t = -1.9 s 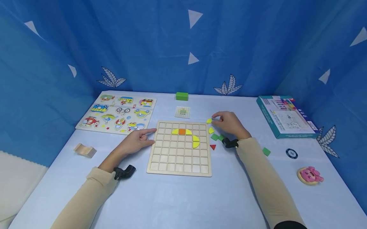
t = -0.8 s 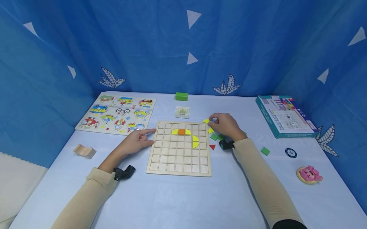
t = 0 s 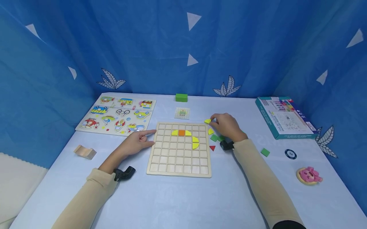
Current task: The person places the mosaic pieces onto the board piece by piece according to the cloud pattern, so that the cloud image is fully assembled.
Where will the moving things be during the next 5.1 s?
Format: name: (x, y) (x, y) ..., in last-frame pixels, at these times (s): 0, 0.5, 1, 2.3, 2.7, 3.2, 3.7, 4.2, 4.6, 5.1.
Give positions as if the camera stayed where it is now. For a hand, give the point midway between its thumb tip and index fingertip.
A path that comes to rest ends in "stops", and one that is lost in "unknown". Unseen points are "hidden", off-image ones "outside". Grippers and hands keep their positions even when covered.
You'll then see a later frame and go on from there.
yellow quarter-circle tile: (208, 121) (186, 127) (169, 136) stops
right hand: (210, 122) (188, 129) (170, 138) (168, 138) (179, 130) (211, 126) (211, 130) (209, 134) (209, 134) (207, 131)

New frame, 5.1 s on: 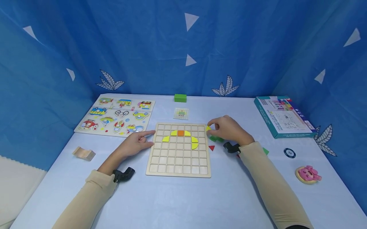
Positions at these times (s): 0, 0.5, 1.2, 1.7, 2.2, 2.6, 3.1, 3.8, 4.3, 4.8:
yellow quarter-circle tile: (208, 128) (187, 139) (165, 146) stops
right hand: (207, 131) (185, 141) (163, 148) (162, 147) (162, 148) (162, 147) (165, 144) (227, 142) (232, 144) (230, 146)

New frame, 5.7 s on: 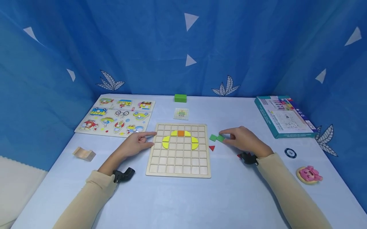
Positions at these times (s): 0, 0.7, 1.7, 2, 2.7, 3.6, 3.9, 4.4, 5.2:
green square tile: (220, 139) (221, 139) (180, 141) (175, 138) stops
right hand: (222, 140) (222, 142) (180, 142) (174, 140) (172, 140) (173, 139) (180, 139) (211, 140) (215, 140)

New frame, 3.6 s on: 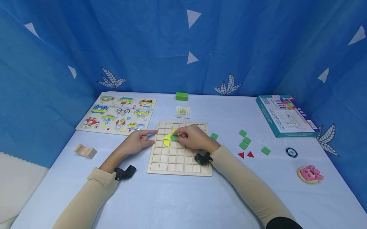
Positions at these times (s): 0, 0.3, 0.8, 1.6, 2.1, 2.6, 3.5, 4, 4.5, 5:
green square tile: (214, 136) (214, 136) (214, 136) (214, 136) (214, 136) (214, 135) (195, 134) (182, 134) (181, 137) (181, 137)
right hand: (174, 137) (181, 138) (212, 139) (217, 139) (216, 139) (216, 138) (197, 136) (182, 136) stops

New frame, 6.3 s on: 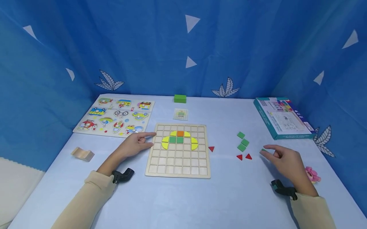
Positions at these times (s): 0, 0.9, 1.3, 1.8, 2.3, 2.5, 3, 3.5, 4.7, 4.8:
green square tile: hidden (262, 152) (251, 147) (212, 141) (187, 139) stops
right hand: (265, 151) (264, 154) (253, 149) (212, 144) (186, 141) (184, 141) (185, 141) (185, 141) (246, 152) (246, 151)

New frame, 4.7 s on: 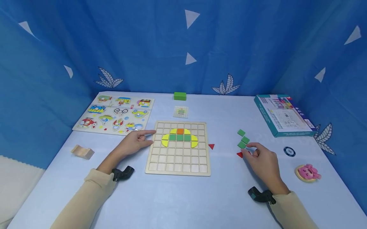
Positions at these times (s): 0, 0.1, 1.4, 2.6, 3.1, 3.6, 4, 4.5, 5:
green square tile: (242, 145) (242, 145) (210, 148) (187, 144) stops
right hand: (246, 150) (246, 149) (213, 153) (188, 145) (189, 145) (201, 139) (235, 136) (249, 142) (248, 142)

